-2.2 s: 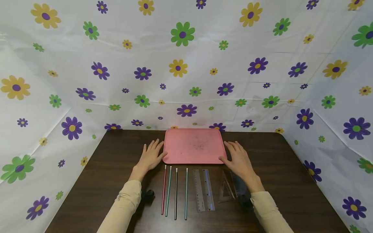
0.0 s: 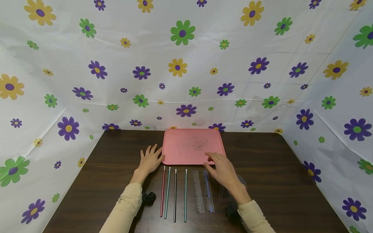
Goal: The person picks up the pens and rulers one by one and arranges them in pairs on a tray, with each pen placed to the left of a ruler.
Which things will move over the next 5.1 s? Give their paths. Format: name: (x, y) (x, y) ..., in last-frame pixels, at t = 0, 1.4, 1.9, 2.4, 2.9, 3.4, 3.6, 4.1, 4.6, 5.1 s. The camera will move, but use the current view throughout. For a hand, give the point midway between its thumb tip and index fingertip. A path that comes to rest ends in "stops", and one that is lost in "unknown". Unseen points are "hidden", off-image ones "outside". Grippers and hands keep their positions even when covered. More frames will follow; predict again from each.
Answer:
right hand: (207, 159) (182, 167) (176, 170) (172, 172) (166, 177) (163, 181) (163, 182) (162, 184) (161, 185) (162, 188)

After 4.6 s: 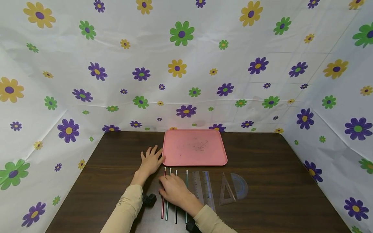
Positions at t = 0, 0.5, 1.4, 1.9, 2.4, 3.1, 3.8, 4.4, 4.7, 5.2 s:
red pencil with white tip: (164, 193) (163, 193) (164, 194) (163, 195) (164, 194) (168, 186) (174, 179) (174, 175) (177, 173) (178, 168)
right hand: (162, 186) (163, 190) (165, 191) (164, 191) (165, 184) (168, 178) (173, 171) (175, 166) (177, 163) (177, 159)

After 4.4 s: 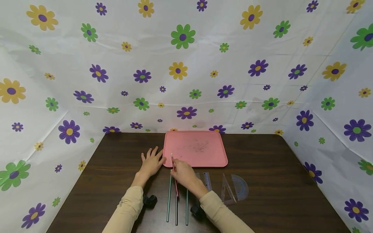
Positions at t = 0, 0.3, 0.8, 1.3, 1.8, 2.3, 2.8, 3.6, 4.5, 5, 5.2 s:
red pencil with white tip: (175, 177) (177, 174) (178, 169) (177, 164) (175, 160) (175, 158) (175, 158) (171, 154) (170, 151) stops
right hand: (175, 167) (177, 164) (178, 160) (178, 155) (177, 152) (176, 150) (176, 152) (171, 153) stops

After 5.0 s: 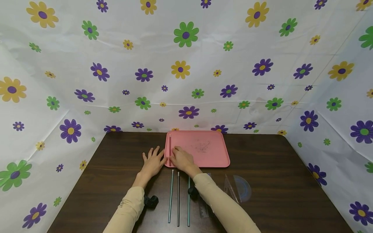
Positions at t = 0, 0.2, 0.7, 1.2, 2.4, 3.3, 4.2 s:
right hand: (173, 153) (173, 154) (178, 155) (181, 156) (191, 170) (195, 182) (196, 189)

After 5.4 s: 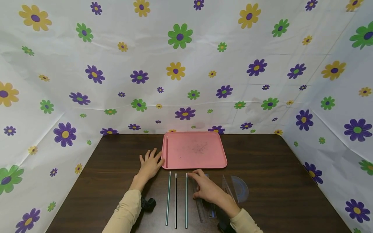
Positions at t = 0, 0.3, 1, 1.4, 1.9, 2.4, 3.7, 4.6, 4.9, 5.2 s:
clear plastic ruler: (199, 199) (199, 199) (196, 194) (195, 193) (193, 189) (190, 187) (186, 175) (183, 166) (183, 163) (182, 160)
right hand: (192, 187) (193, 186) (192, 179) (191, 177) (189, 173) (188, 171) (184, 160) (183, 157) (185, 155) (185, 153)

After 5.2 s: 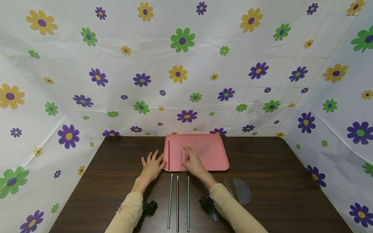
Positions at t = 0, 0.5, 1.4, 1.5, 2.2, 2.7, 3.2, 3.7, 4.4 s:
clear plastic ruler: (184, 162) (182, 159) (181, 157) (180, 157) stops
right hand: (186, 155) (185, 153) (183, 155) (182, 156) (177, 157) (177, 156) (176, 159) (176, 161) (175, 165)

